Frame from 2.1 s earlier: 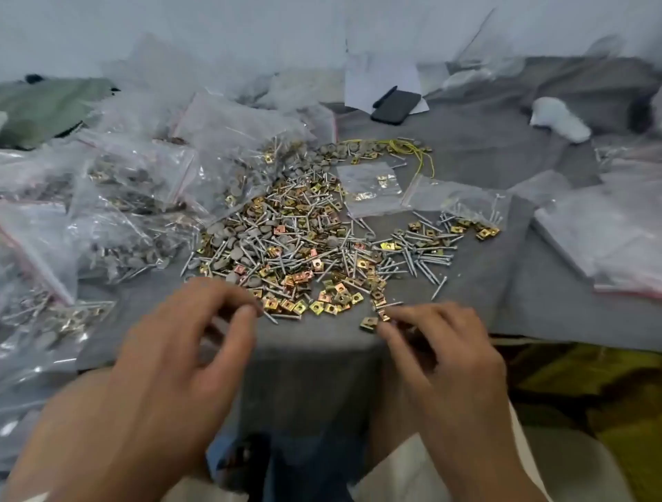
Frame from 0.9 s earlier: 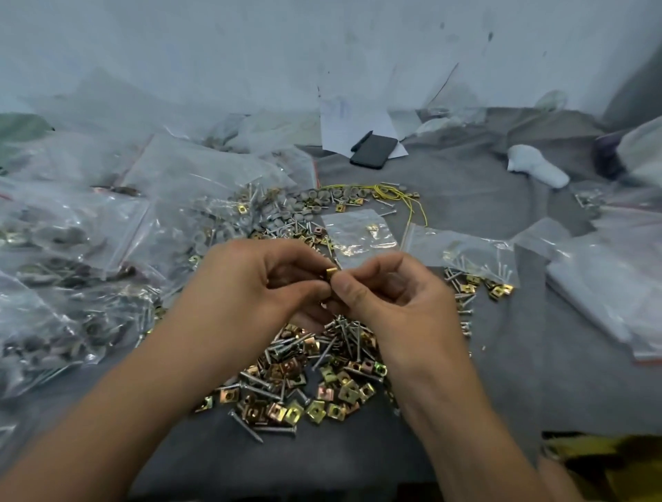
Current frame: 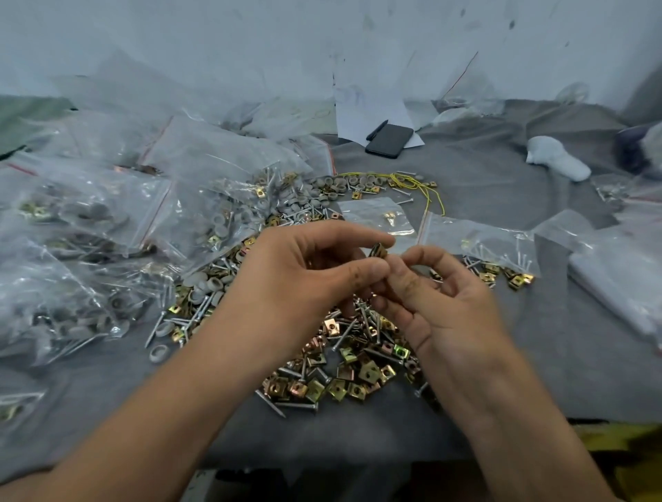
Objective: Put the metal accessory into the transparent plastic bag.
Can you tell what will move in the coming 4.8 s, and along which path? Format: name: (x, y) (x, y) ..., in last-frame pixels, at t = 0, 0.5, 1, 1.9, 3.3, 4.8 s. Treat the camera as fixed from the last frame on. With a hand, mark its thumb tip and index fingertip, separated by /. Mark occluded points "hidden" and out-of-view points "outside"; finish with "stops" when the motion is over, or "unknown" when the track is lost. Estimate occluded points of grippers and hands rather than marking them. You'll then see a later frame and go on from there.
bunch of brass clip nuts: (378, 252) (379, 250) (387, 257) (393, 242) (415, 262) (359, 311)
left hand: (383, 273)/(390, 245) (392, 274)/(384, 239) (382, 263)/(381, 237) (391, 264)/(393, 246) (348, 286)/(388, 278) (370, 273)/(391, 300)
right hand: (395, 267)/(399, 260) (401, 272)/(403, 240) (420, 256)/(390, 254) (410, 252)/(398, 252) (427, 283)/(430, 261) (383, 295)/(392, 281)

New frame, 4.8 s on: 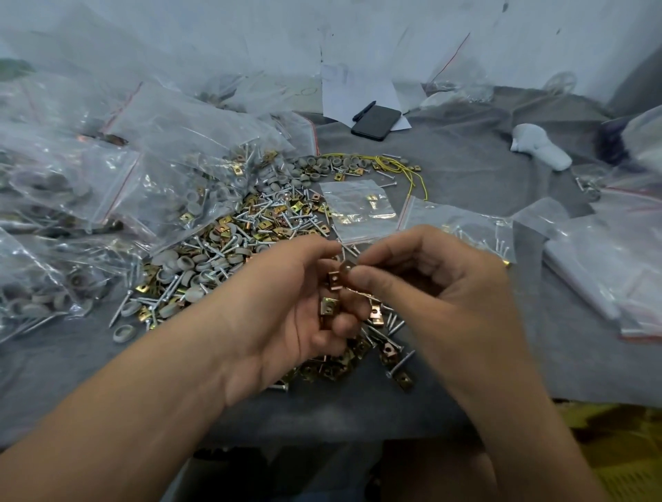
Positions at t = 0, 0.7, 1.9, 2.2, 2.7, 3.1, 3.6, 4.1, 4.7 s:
small transparent zip bag: (358, 209) (358, 209) (356, 199) (353, 197) (346, 217) (342, 206) (359, 174) (394, 149) (396, 212)
bunch of brass clip nuts: (332, 292) (296, 263) (285, 256) (294, 255) (303, 264) (322, 249) (348, 229) (376, 208) (385, 198)
left hand: (345, 254)/(366, 282) (306, 243)/(329, 237) (295, 223)/(307, 229) (319, 223)/(338, 227) (320, 242)/(342, 243) (318, 254)/(340, 234) (374, 140)/(373, 132) (330, 144)/(364, 156) (332, 269)/(340, 264)
right hand: (356, 276)/(365, 261) (366, 310)/(365, 294) (378, 222)/(375, 223) (365, 222)/(372, 215) (344, 239)/(362, 226) (342, 234)/(350, 224) (363, 191)/(374, 183) (428, 126)/(430, 114) (439, 217)/(431, 213)

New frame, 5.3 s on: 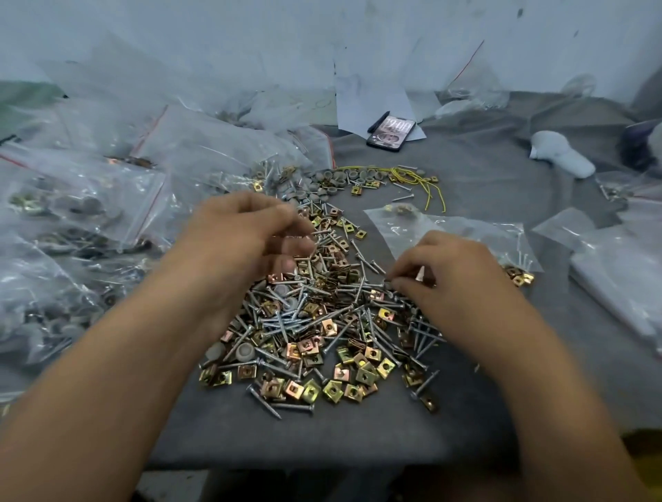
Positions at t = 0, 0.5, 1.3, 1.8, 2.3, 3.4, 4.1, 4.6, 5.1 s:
handful of grey plastic caps: hidden (288, 242) (291, 246) (289, 253) hidden hidden (274, 224) (234, 213) (192, 202)
left hand: (288, 213)/(291, 216) (282, 230)/(304, 234) (304, 235)/(332, 219) (291, 263)/(327, 223) (274, 230)/(290, 198) (250, 213)/(261, 188) (248, 215)/(296, 178) unknown
right hand: (391, 278)/(384, 276) (379, 246)/(381, 244) (346, 274)/(355, 275) (335, 229)/(340, 215) (317, 234)/(313, 232) (311, 267)/(314, 259) (274, 254)/(273, 237) (278, 302)/(283, 297) (297, 274)/(307, 270)

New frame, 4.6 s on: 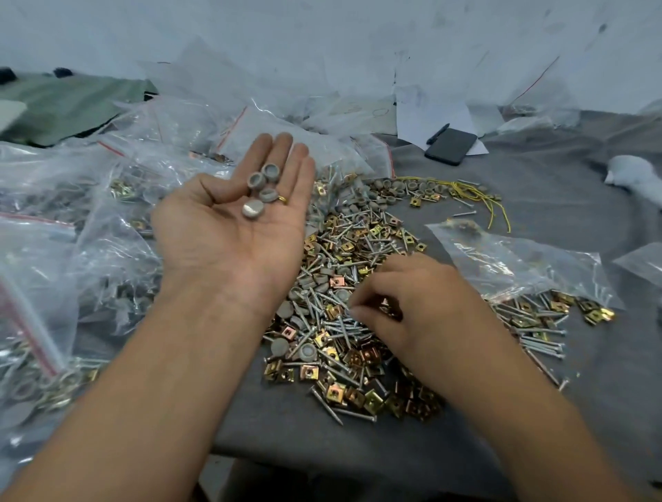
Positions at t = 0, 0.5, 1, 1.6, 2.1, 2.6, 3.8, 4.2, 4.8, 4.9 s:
small transparent zip bag: (476, 257) (476, 257) (476, 257) (476, 257) (476, 257) hidden (429, 234) (430, 245) (425, 233) (426, 232)
handful of grey plastic caps: (314, 216) (277, 202) (351, 238) (249, 220) (277, 234) (334, 258) (414, 259) (412, 252) (407, 240) hidden
right hand: (345, 307)/(348, 303) (367, 282)/(376, 279) (363, 247)/(360, 235) (343, 289)/(343, 279) (337, 292)/(330, 272) (373, 227)/(374, 212) (451, 274)/(435, 252) (436, 254)/(435, 244) (422, 241)/(423, 246) (423, 241)/(422, 245)

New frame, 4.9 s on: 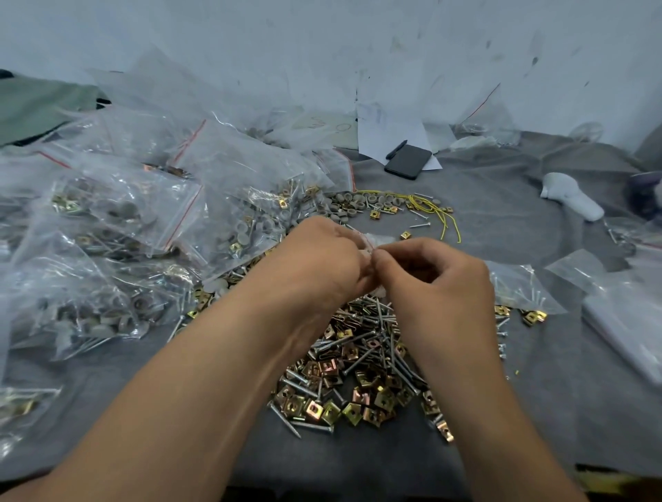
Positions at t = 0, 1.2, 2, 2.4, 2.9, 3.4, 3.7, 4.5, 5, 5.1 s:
small transparent zip bag: (379, 244) (363, 250) (394, 252) (434, 276) stops
handful of grey plastic caps: hidden hidden (398, 251) (406, 267) stops
bunch of silver screws: hidden hidden hidden hidden (503, 377) (486, 339) (493, 339) (513, 289) (439, 276) (443, 279)
left hand: (357, 272)/(379, 263) (351, 260)/(354, 240) (344, 280)/(349, 276) (352, 266)/(358, 268) (361, 256)/(371, 244) (367, 260)/(376, 254) (371, 263)/(373, 264) (399, 271)/(415, 288) (438, 286)/(462, 286) (436, 282)/(463, 281)
right hand: (376, 253)/(375, 257) (364, 254)/(363, 258) (417, 243)/(414, 235) (500, 322)/(505, 324) (500, 386)/(512, 379) (481, 342)/(482, 329) (491, 340)/(498, 337) (511, 308)/(519, 299) (447, 307)/(434, 294) (451, 306)/(438, 289)

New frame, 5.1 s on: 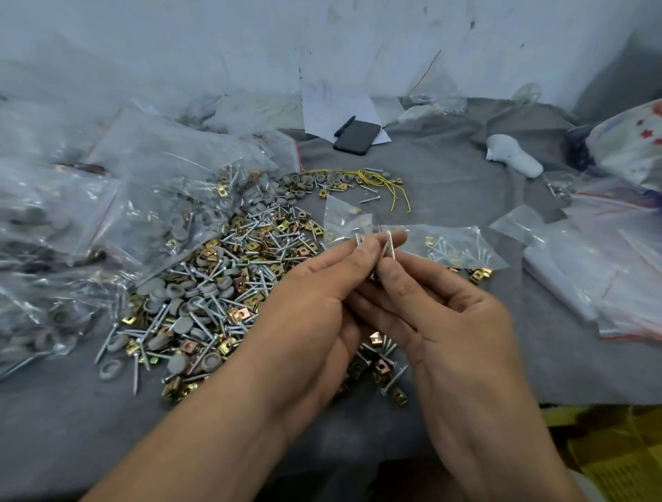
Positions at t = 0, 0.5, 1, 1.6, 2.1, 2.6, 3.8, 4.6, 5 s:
bunch of silver screws: (376, 246) (388, 251) (353, 246) (315, 240) (323, 258) (318, 260) (284, 279) (258, 256) (307, 259)
left hand: (370, 251)/(399, 247) (380, 256)/(393, 243) (361, 246)/(400, 265) (290, 218)/(354, 214) (341, 247)/(365, 224) (332, 244)/(360, 229) (290, 258)/(309, 251) (264, 233)/(289, 230) (321, 255)/(343, 268)
right hand: (381, 272)/(373, 257) (390, 275)/(371, 255) (356, 283)/(345, 266) (437, 312)/(442, 303) (451, 319)/(460, 325) (419, 323)/(427, 314) (361, 292)/(367, 274) (352, 266)/(366, 267) (347, 246)/(348, 246)

